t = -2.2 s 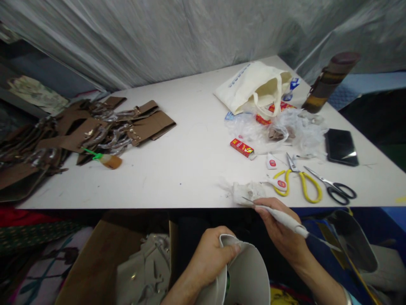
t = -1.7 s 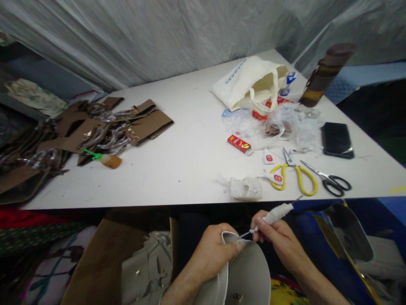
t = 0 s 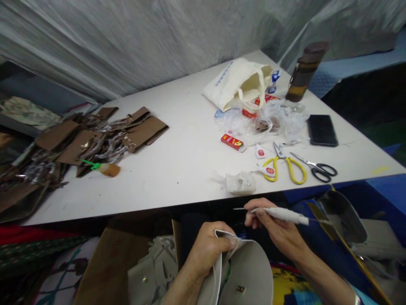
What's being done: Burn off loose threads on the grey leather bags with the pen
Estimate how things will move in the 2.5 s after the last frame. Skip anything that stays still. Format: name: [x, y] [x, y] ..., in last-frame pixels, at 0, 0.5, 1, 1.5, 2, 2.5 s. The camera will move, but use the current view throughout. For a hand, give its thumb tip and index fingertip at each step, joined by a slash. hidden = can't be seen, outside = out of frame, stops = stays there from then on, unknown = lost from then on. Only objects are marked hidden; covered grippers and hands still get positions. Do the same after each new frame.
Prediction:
white thread-burning pen: [283, 214] [258, 253] [265, 262] [273, 273] [283, 295] [289, 297]
grey leather bag: [242, 271] [243, 282] [247, 294] outside outside outside
left hand: [240, 242]/[235, 242] [237, 249]/[237, 247] [239, 261]/[237, 252] [243, 274]/[244, 257] [248, 286]/[251, 260] [250, 292]/[253, 267]
right hand: [256, 208]/[246, 210] [233, 251]/[243, 248] [242, 257]/[244, 261] [250, 263]/[249, 269] [257, 279]/[256, 284] [260, 288]/[259, 289]

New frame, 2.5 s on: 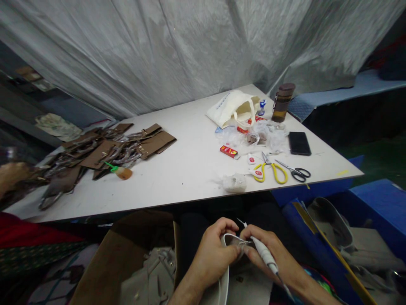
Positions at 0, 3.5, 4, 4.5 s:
white thread-burning pen: [264, 253] hidden hidden [156, 216]
grey leather bag: hidden hidden outside [150, 278]
left hand: [236, 253]/[239, 235] outside outside [138, 295]/[144, 293]

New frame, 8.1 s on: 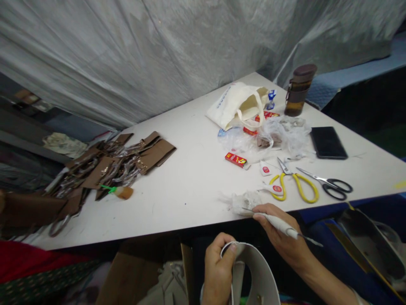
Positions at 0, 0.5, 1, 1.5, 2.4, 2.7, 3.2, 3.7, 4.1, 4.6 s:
white thread-burning pen: [279, 225] [268, 223] [278, 224] [276, 224] [281, 240] [288, 227] [266, 227] [259, 227] stops
grey leather bag: [251, 274] [249, 271] [249, 273] [252, 281] [253, 280] [246, 276] [233, 274] [231, 276] [233, 278] [235, 280]
left hand: [236, 244]/[236, 253] [237, 243]/[237, 248] [238, 244]/[236, 247] [244, 248]/[242, 251] [242, 250]/[242, 254] [233, 243]/[235, 247] [221, 233]/[220, 238] [222, 235]/[221, 236] [224, 236]/[223, 238] [226, 238]/[225, 239]
right hand: [257, 215]/[254, 215] [248, 215]/[248, 215] [254, 216]/[252, 217] [256, 226]/[254, 237] [258, 236]/[253, 247] [262, 221]/[258, 226] [246, 216]/[246, 216] [243, 216]/[243, 215] [241, 227]/[240, 236] [240, 228]/[240, 238]

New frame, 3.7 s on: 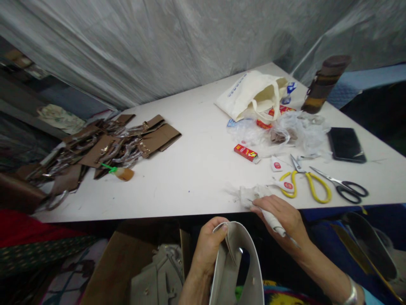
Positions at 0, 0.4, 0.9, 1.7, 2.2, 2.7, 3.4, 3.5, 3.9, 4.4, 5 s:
white thread-burning pen: [271, 220] [277, 223] [274, 222] [287, 276] [253, 255] [249, 267] [256, 283] [255, 284] [262, 296] [268, 287] [277, 274]
grey leather bag: [237, 265] [240, 267] [242, 269] [244, 275] [248, 290] outside outside outside outside outside outside
left hand: [229, 225]/[227, 226] [232, 226]/[228, 228] [235, 228]/[231, 229] [231, 228]/[227, 230] [231, 237]/[225, 227] [228, 248]/[216, 231] [240, 272]/[236, 254] [242, 280]/[236, 257] [249, 297]/[253, 276] [254, 281]/[245, 269] [251, 277]/[244, 271]
right hand: [255, 208]/[254, 207] [253, 219]/[250, 227] [252, 220]/[249, 229] [248, 255]/[241, 248] [234, 252]/[233, 237] [232, 264]/[233, 252] [240, 273]/[242, 273] [242, 273]/[242, 275] [242, 281]/[245, 289] [248, 284]/[247, 272] [254, 273]/[256, 261]

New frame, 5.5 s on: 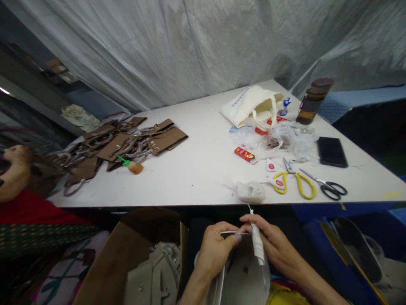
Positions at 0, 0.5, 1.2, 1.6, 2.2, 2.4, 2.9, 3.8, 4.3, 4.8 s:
white thread-burning pen: [257, 241] [278, 199] [254, 209] [278, 201] [269, 211] [267, 211] [274, 204] [258, 204] [258, 206] [252, 206]
grey leather bag: [242, 271] [241, 255] [239, 254] [239, 257] [242, 261] [242, 261] [241, 260] [227, 254] [226, 256] [226, 258]
left hand: [239, 239]/[241, 236] [236, 226]/[234, 229] [234, 225]/[233, 228] [236, 229]/[235, 229] [240, 231]/[238, 231] [240, 232]/[238, 232] [239, 231]/[237, 232] [224, 217]/[219, 219] stops
right hand: [249, 231]/[240, 222] [260, 194]/[260, 194] [246, 200]/[242, 198] [258, 199]/[254, 201] [253, 212]/[250, 223] [251, 213]/[249, 226] [255, 204]/[252, 217] [247, 197]/[245, 197] [241, 206]/[237, 214] [236, 207]/[233, 216]

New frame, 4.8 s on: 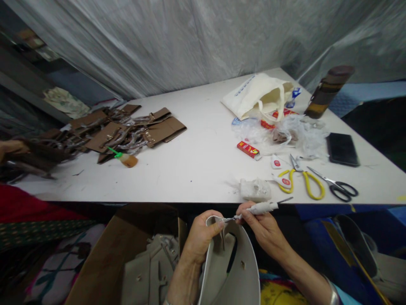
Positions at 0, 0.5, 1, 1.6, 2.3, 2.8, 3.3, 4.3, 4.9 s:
white thread-burning pen: [261, 208] [260, 227] [257, 241] [241, 249] [241, 251] [244, 249] [248, 249] [250, 251] [253, 255]
grey leather bag: [231, 264] [230, 263] [233, 271] [238, 285] [239, 290] [240, 292] [241, 293] [243, 294] [245, 295]
left hand: [227, 222]/[221, 221] [221, 219]/[217, 220] [223, 225]/[219, 228] [222, 233]/[218, 226] [227, 239]/[217, 219] [224, 237]/[222, 224] [226, 241]/[222, 222] [232, 246]/[225, 223] [231, 244]/[225, 223]
right hand: [243, 210]/[238, 218] [237, 226]/[231, 227] [237, 229]/[232, 219] [226, 250]/[225, 241] [223, 253]/[228, 245] [224, 241]/[230, 244] [228, 238]/[235, 247] [232, 238]/[239, 245] [233, 244]/[238, 245]

